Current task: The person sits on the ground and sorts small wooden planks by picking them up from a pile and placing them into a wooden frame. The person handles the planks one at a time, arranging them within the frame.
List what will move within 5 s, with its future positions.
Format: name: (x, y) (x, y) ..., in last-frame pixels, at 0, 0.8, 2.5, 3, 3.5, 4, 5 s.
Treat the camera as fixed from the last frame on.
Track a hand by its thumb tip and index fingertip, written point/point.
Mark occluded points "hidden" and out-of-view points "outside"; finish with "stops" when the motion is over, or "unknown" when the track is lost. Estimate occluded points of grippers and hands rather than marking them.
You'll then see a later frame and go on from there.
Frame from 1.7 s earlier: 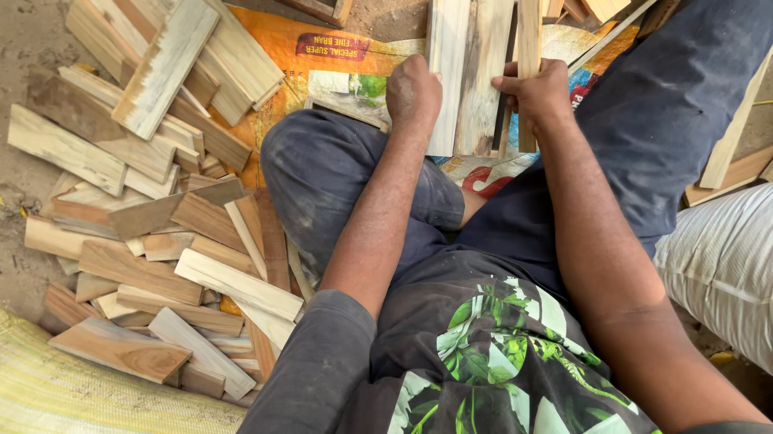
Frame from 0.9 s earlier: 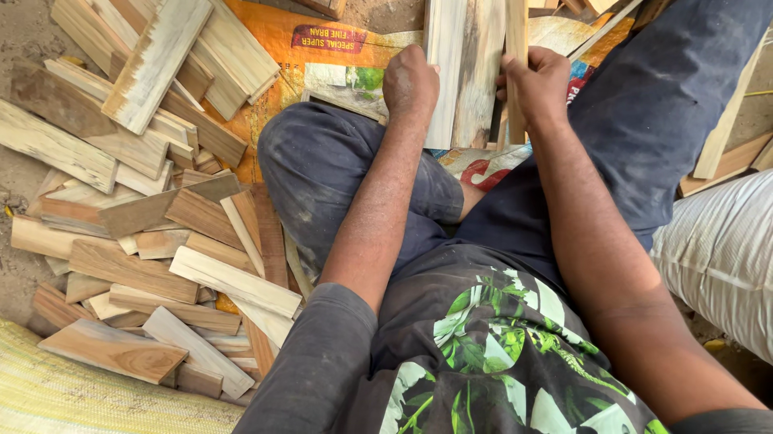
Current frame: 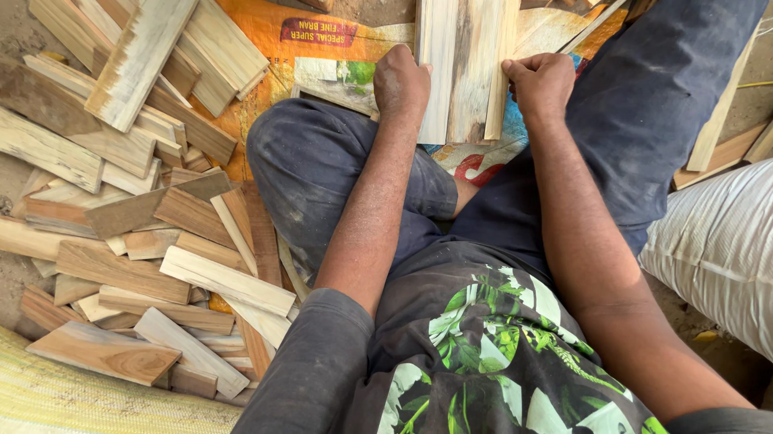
whitish wooden plank: (435, 63) (434, 96) outside stops
wide dark-stained plank: (470, 65) (473, 102) (452, 114) (452, 114) (452, 114) (449, 113) outside
narrow tan wooden strip: (501, 63) (497, 114) outside hidden hidden hidden hidden
left hand: (428, 66)/(410, 66) (426, 118)/(407, 114) (70, 163)/(29, 151) (172, 230)/(119, 233) (167, 240)/(116, 241) (184, 248)/(134, 251) (180, 243)/(135, 244)
right hand: (506, 61)/(512, 68) (493, 125)/(501, 134) (499, 47)/(481, 60) outside unknown

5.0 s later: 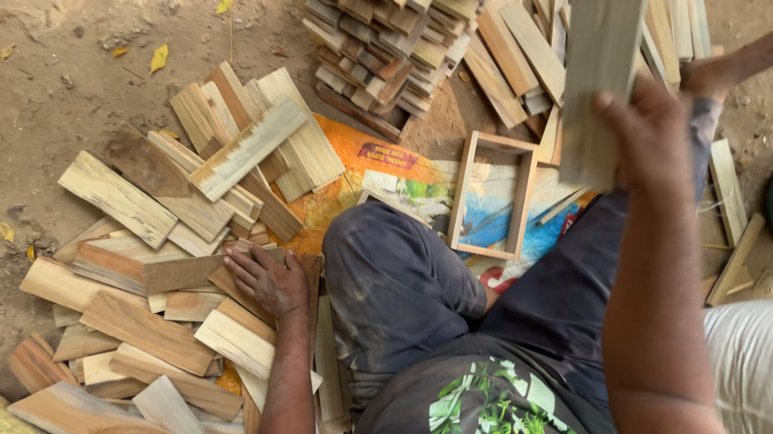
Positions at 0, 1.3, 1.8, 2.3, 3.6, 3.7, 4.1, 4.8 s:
rectangular wooden frame: (494, 195) (494, 195) (494, 195) (494, 195) (487, 228) (482, 234) (489, 225) (501, 210)
wide light-brown plank: (147, 332) (147, 332) (147, 332) (147, 332) (127, 334) (150, 330) (455, 271) (472, 202)
brown grained plank: (175, 381) (175, 381) (175, 381) hidden hidden hidden hidden (155, 397)
left hand: (287, 252)/(249, 245) (282, 249)/(243, 241) (274, 256)/(235, 249) (298, 266)/(258, 261) (153, 380)/(150, 379) (189, 381)/(187, 372) (301, 371)/(294, 359) (209, 406)/(205, 424)

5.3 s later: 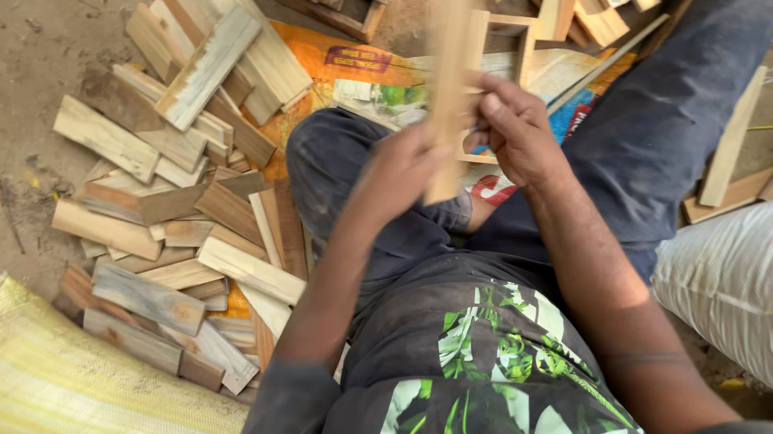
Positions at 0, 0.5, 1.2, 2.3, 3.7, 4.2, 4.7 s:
wide light-brown plank: (471, 66) (459, 73) (464, 79) (458, 74) (459, 55) (453, 74) (452, 77)
brown grained plank: (448, 96) (496, 72) (498, 78) (487, 68) stops
narrow beige wooden strip: hidden hidden hidden (525, 77) (611, 39) stops
narrow grey wooden strip: hidden hidden hidden hidden hidden outside (507, 83)
left hand: (438, 158)/(434, 146) (439, 72)/(432, 71) (453, 78)/(443, 76) (446, 82)/(433, 81) (454, 49)/(437, 55) (445, 74)/(430, 77) (441, 82)/(427, 82)
right hand: (494, 100)/(474, 89) (501, 78)/(499, 70) (503, 82)/(509, 89) (522, 104)/(523, 91) outside (632, 19)/(626, 15) (511, 106)/(515, 102)

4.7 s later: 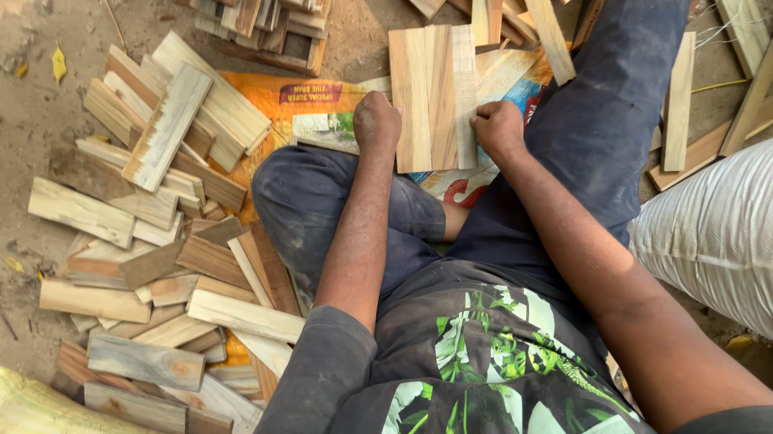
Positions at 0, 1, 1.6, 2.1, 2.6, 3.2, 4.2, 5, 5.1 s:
wide light-brown plank: (411, 100) (412, 106) (409, 91) (409, 91) (409, 91) (407, 99) (393, 94) stops
narrow grey wooden strip: (465, 96) (490, 81) (463, 96) (475, 80) (476, 78) (456, 92) (456, 82) (422, 95) (421, 94)
left hand: (401, 107)/(388, 110) (408, 103)/(397, 105) (446, 106)/(458, 117) (447, 111)/(450, 104) (449, 116)/(446, 93) (415, 114)/(389, 105) (396, 109)/(381, 107) (393, 111)/(380, 108) (388, 111)/(379, 108)
right hand: (473, 117)/(476, 113) (492, 106)/(495, 97) (474, 95)/(455, 89) (467, 98)/(456, 78) (478, 92)/(469, 82) (463, 104)/(458, 96) (462, 77)/(456, 78) (422, 107)/(438, 94) (429, 98)/(441, 84)

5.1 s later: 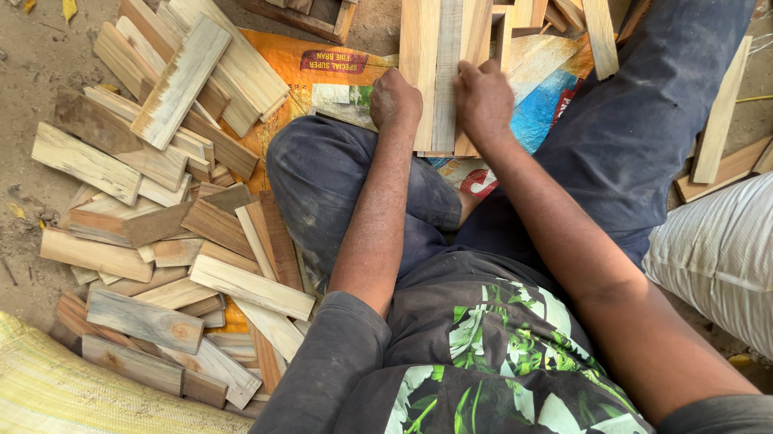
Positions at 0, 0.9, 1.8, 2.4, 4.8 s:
wide light-brown plank: (418, 72) (436, 78) (437, 78) (439, 87) hidden
brown grained plank: (475, 72) (495, 83) (496, 80) (498, 92) hidden
narrow grey wooden strip: (447, 72) (468, 76) (468, 77) (469, 83) (495, 15)
left hand: (410, 87)/(400, 83) (424, 93)/(415, 87) (429, 92)/(413, 91) (434, 97)/(415, 97) (262, 187)/(235, 177)
right hand: (455, 78)/(469, 64) (505, 76)/(506, 79) (499, 87)/(507, 93) (495, 95)/(509, 112) (483, 27)/(496, 19)

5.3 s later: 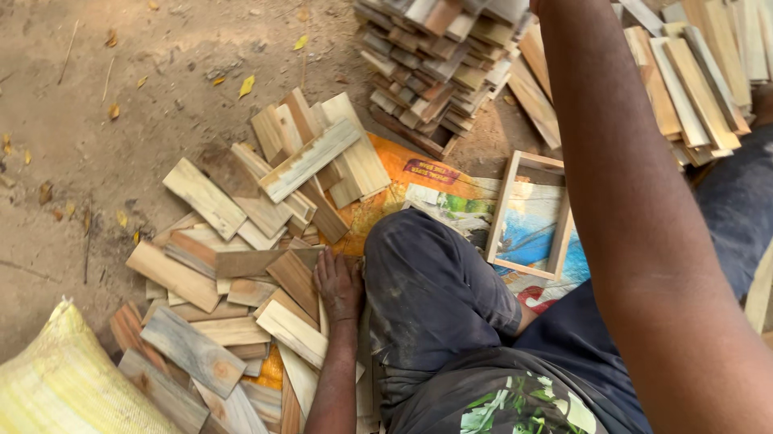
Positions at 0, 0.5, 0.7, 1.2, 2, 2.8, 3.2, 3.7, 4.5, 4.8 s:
rectangular wooden frame: (533, 215) (533, 215) (533, 215) (527, 234) (524, 207) stops
cream wooden plank: (296, 336) (296, 336) (296, 336) (296, 336) (328, 336) (550, 255) (565, 237) (588, 224) (546, 212) (545, 208)
two-tone brown and cream plank: (341, 313) (341, 313) (341, 313) (341, 313) hidden (291, 312) (483, 236) (518, 205) stops
left hand: (356, 264)/(339, 251) (359, 260)/(343, 253) (361, 258)/(344, 253) (275, 330)/(264, 325) (296, 346)/(290, 329) (282, 319)/(290, 314) (457, 223)/(462, 211) (502, 200)/(499, 204) stops

